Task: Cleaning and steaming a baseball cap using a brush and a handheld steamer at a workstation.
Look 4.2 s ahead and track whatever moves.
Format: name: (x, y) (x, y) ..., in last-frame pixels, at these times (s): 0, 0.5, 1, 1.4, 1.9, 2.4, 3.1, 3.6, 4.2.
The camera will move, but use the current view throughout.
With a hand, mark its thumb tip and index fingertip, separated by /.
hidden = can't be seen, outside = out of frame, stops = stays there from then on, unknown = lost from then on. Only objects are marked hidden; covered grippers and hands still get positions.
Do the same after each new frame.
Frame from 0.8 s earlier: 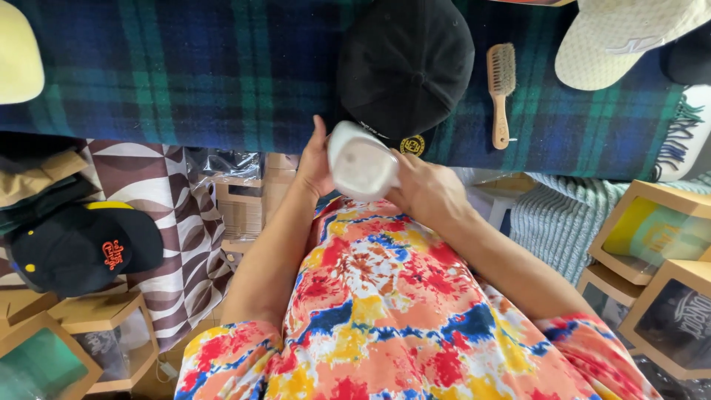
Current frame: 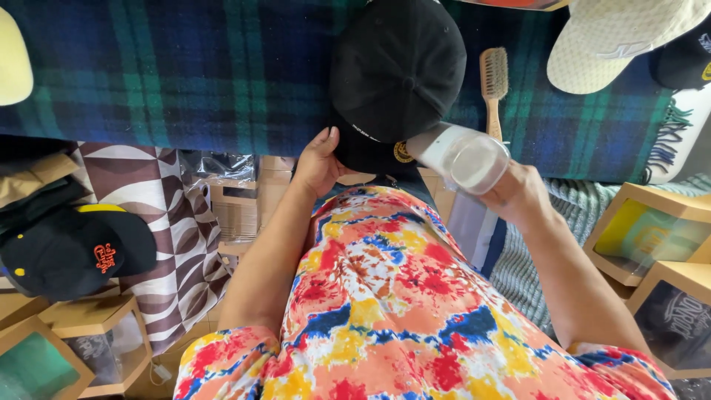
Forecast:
white handheld steamer: (460, 157) (331, 155) (497, 167) (496, 93) (512, 79) outside (505, 103) (465, 57) (499, 17)
left hand: (337, 127)/(345, 127) (290, 119)/(336, 128) (336, 130)/(327, 124) (426, 132)/(402, 86) (423, 138)/(401, 90) (422, 137)/(398, 93) (412, 142)/(384, 95) (471, 139)/(433, 66) (439, 42)/(421, 13)
right hand: (472, 187)/(496, 185) (350, 181)/(361, 146) (486, 196)/(501, 193) (474, 137)/(499, 122) (499, 128)/(527, 108) (545, 31)/(539, 48) (511, 122)/(490, 134) (408, 174)/(418, 140) (408, 127)/(412, 104)

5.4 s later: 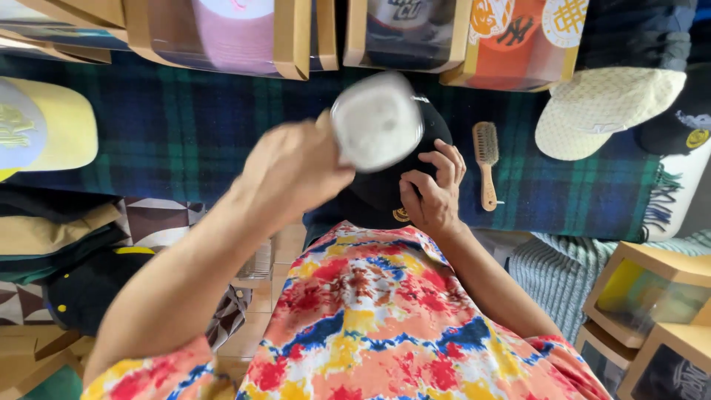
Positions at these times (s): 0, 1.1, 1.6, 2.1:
white handheld steamer: (375, 122) (296, 164) (308, 151) (404, 80)
left hand: (357, 163)/(328, 140) (302, 186)/(300, 186) (303, 175)/(292, 178) (357, 116)/(358, 96)
right hand: (400, 181)/(406, 176) (406, 171)/(414, 143) (404, 169)/(410, 145) (411, 162)/(416, 146)

